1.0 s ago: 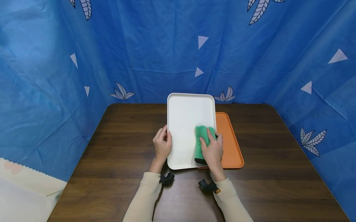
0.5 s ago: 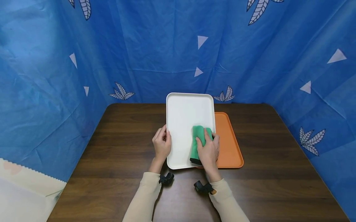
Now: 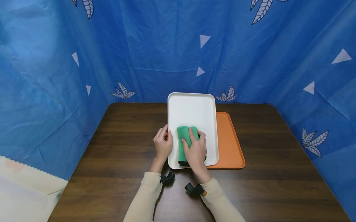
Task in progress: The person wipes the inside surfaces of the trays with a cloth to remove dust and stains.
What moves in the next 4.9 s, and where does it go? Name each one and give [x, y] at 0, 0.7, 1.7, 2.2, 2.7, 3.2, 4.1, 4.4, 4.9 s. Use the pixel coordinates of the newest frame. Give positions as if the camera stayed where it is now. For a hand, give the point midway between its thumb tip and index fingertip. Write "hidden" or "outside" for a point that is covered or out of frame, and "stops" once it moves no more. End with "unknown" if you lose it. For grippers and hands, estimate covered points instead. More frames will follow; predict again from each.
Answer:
green cleaning cloth: [188, 145] [181, 146] [194, 147] [204, 147] [204, 148] [192, 150] [180, 154] [181, 154] [192, 154]
right hand: [186, 134] [177, 135] [193, 137] [205, 138] [205, 138] [191, 139] [176, 143] [178, 144] [190, 143]

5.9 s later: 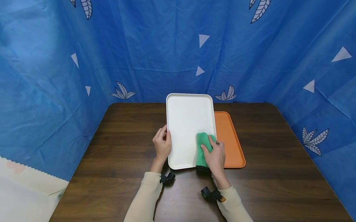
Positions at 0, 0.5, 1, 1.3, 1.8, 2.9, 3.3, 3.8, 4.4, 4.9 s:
green cleaning cloth: [205, 151] [199, 154] [185, 159] [180, 161] [182, 161] [206, 159] [206, 159] [202, 161] [186, 166] [180, 167]
right hand: [206, 141] [199, 143] [182, 148] [177, 150] [178, 151] [208, 149] [208, 149] [203, 150] [185, 154] [178, 154]

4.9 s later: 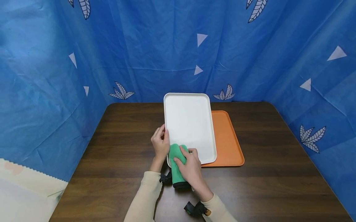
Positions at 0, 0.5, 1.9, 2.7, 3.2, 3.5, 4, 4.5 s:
white tray: [189, 129] [189, 130] [189, 130] [188, 129] [176, 131] [165, 135] [162, 138] [163, 140]
green cleaning cloth: [179, 165] [177, 169] [203, 164] [220, 150] [234, 147] [237, 148] [239, 150] [242, 150]
left hand: [165, 128] [164, 128] [165, 128] [164, 127] [149, 127] [138, 131] [138, 133] [138, 135]
right hand: [177, 153] [175, 157] [203, 153] [223, 139] [238, 136] [241, 138] [243, 140] [246, 139]

